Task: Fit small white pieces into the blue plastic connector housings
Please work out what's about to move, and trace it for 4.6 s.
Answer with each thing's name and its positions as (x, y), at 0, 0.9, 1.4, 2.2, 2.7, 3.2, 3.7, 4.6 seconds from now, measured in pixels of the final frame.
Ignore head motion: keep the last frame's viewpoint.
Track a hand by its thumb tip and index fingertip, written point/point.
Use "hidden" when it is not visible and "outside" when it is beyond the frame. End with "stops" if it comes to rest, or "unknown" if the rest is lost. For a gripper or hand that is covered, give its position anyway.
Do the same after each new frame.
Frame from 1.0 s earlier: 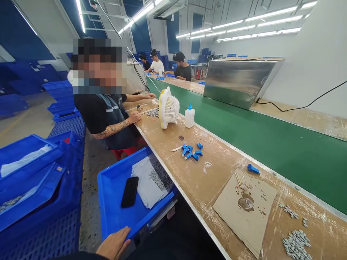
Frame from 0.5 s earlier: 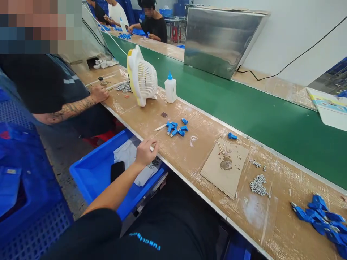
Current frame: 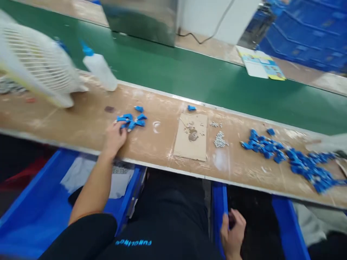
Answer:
blue connector housing: (123, 126) (185, 117) (178, 115) (163, 119) (166, 119) (172, 119) (179, 121) (181, 124)
left hand: (126, 128)/(128, 124) (182, 111)/(186, 112) (179, 114)/(176, 109) (165, 120)/(168, 117) (169, 120)/(173, 116) (173, 120)/(179, 115) (179, 120)/(183, 116) (187, 125)/(187, 119)
right hand: (218, 207)/(224, 200) (212, 126)/(210, 126) (216, 122)/(215, 126) (227, 125)/(224, 126) (232, 124)/(228, 124) (222, 134)/(218, 134) (220, 134)/(219, 136) (224, 136)/(222, 137)

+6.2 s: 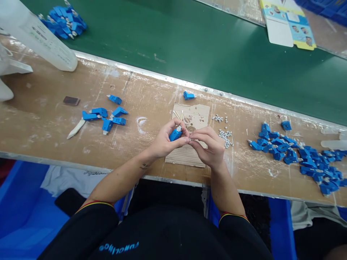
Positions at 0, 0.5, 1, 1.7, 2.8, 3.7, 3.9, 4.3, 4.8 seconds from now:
blue connector housing: (175, 134) (173, 135) (172, 138) (164, 124) (175, 130) (184, 134) (183, 134) (188, 149) (258, 161)
small white piece: (189, 139) (189, 139) (189, 139) (195, 137) (199, 134) (191, 133) (189, 133) hidden hidden
left hand: (195, 143)/(181, 132) (190, 139)/(180, 130) (192, 141)/(182, 135) (168, 119)/(174, 113) (188, 131)/(185, 125) (193, 137)/(188, 132) (195, 141)/(186, 133) (191, 147)/(177, 133) (155, 70)/(147, 60)
right hand: (188, 140)/(187, 139) (187, 140)/(186, 140) (188, 141)/(187, 141) (196, 137)/(194, 138) (198, 134)/(198, 133) (189, 137)/(189, 138) (188, 137)/(187, 140) (188, 150)/(180, 141) (245, 157)/(240, 149)

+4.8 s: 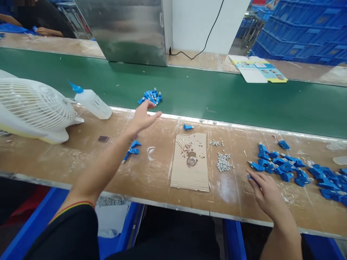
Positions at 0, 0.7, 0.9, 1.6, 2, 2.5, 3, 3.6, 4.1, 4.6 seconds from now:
blue connector housing: (251, 178) hidden hidden hidden hidden hidden hidden (263, 184) stops
bunch of blue connector housings: (151, 97) (158, 100) (160, 105) (139, 143) stops
blue connector housing: hidden hidden hidden hidden (139, 110) (119, 118) (174, 137) (172, 149) (180, 159) (179, 159)
small white piece: hidden hidden hidden hidden hidden hidden (221, 154) (215, 147) (192, 161) (191, 161)
left hand: (161, 114)/(156, 108) (164, 105)/(164, 97) (162, 112)/(163, 108) (131, 105)/(135, 106) (137, 112)/(143, 111) (128, 120)/(122, 114) (178, 137)/(175, 130) (177, 152)/(176, 144) (195, 161)/(190, 162) (195, 162)/(190, 165)
right hand: (246, 177)/(241, 169) (175, 92)/(176, 94) (158, 89)/(160, 94) (142, 101)/(142, 109) (132, 128)/(133, 125) (148, 114)/(148, 112) (223, 155)/(221, 157) (212, 148)/(213, 149) (188, 165)/(190, 162) (189, 164)/(186, 162)

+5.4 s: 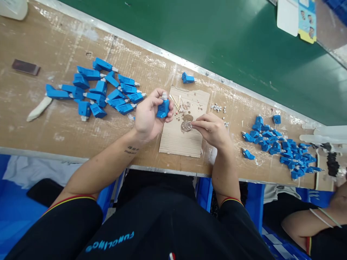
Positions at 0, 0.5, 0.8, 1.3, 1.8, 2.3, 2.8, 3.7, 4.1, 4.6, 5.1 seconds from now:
blue connector housing: (163, 108) (178, 114) (203, 125) (199, 123) (201, 121) (195, 123) (211, 128) (282, 125) (268, 117) stops
blue connector housing: (146, 105) (146, 105) (146, 105) (146, 105) (146, 105) (146, 105) (146, 105) (150, 106) (161, 93) (182, 130) (183, 133)
small white piece: (190, 124) (204, 123) (202, 122) (199, 123) (198, 120) (194, 118) hidden hidden hidden hidden hidden
small white piece: hidden hidden hidden hidden hidden hidden hidden hidden (222, 111) (206, 126) (199, 134)
left hand: (166, 95)/(163, 99) (181, 113)/(180, 107) (197, 126)/(195, 118) (202, 134)/(185, 121) (197, 132)/(190, 118) (192, 128)/(192, 122) (196, 132)/(186, 131) (151, 108)/(146, 108) (164, 95)/(161, 88) (201, 135)/(190, 134) (207, 136)/(193, 138)
right hand: (192, 125)/(186, 126) (201, 123)/(197, 122) (203, 123)/(198, 121) (201, 126)/(198, 122) (198, 122)/(194, 119) (193, 123)/(188, 122) (195, 128)/(188, 119) (256, 118)/(262, 114) (222, 111)/(220, 109) (207, 128)/(204, 128) (192, 138)/(194, 134)

